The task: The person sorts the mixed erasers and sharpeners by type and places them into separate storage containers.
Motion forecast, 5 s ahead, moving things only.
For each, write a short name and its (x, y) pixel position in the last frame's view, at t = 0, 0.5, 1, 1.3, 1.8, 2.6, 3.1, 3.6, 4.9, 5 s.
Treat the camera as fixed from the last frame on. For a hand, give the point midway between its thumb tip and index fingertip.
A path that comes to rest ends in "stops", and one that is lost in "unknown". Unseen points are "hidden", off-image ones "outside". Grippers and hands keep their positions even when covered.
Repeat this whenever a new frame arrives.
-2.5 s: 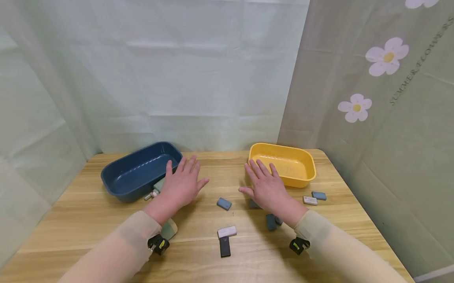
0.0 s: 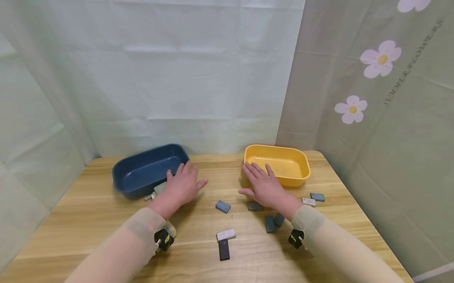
dark blue plastic tray: (151, 169) (161, 168) (172, 167) (177, 166) (178, 162) hidden hidden hidden (193, 161) (193, 161)
yellow plastic tray: (277, 165) (275, 164) (271, 163) (269, 163) (265, 161) (263, 160) (261, 161) stops

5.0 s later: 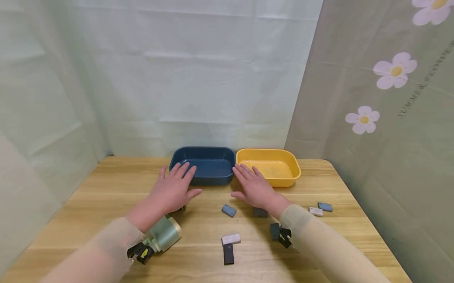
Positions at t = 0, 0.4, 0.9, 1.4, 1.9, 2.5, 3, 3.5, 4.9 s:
gray-green crank pencil sharpener: (175, 196) (175, 196) (175, 196) (176, 199) (176, 198) (178, 198) (180, 197) (185, 193) (196, 170)
left hand: (189, 179) (181, 185) (177, 192) (172, 195) (169, 195) (171, 195) (172, 194) (177, 190) (187, 167)

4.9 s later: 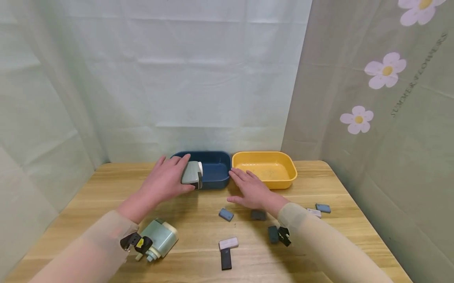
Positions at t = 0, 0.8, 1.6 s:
gray-green crank pencil sharpener: (192, 174) (197, 159) (202, 156)
left hand: (183, 171) (188, 158) (194, 155)

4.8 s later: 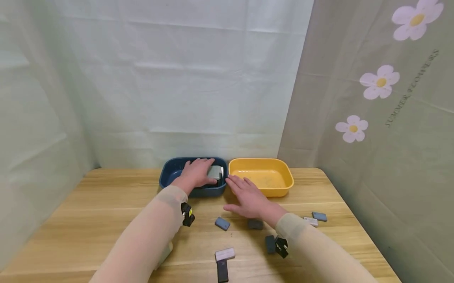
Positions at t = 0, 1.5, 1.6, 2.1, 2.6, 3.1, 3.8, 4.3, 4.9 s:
left hand: (207, 170) (194, 181) (194, 182) (189, 189) (181, 202) (176, 213) (170, 234) (165, 243) (162, 245)

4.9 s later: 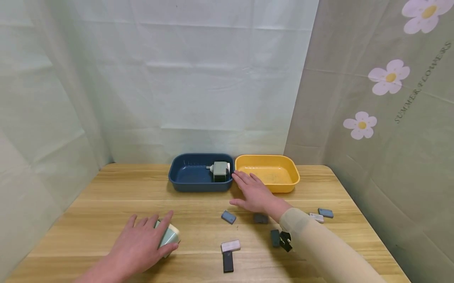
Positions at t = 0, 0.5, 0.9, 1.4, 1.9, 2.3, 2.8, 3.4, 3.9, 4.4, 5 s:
light blue and cream pencil sharpener: (167, 237) (167, 233) (173, 228) (182, 221) (190, 215) stops
left hand: (167, 231) (168, 227) (173, 224) (182, 217) (191, 211) (193, 208) (186, 211) stops

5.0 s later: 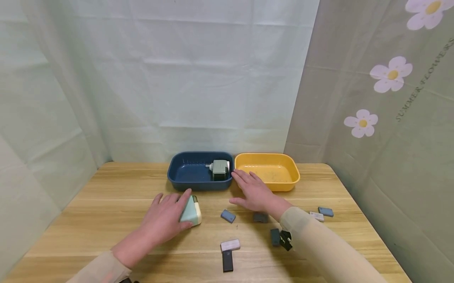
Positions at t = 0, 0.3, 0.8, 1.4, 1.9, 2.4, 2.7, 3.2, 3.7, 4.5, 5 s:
light blue and cream pencil sharpener: (188, 211) (187, 206) (186, 196) (185, 183) (186, 172) (188, 163) (189, 160) (190, 160) (189, 164) (191, 168) (193, 169)
left hand: (183, 208) (182, 203) (180, 192) (179, 180) (180, 169) (182, 160) (183, 158) (184, 156) (184, 159) (185, 163) (187, 167)

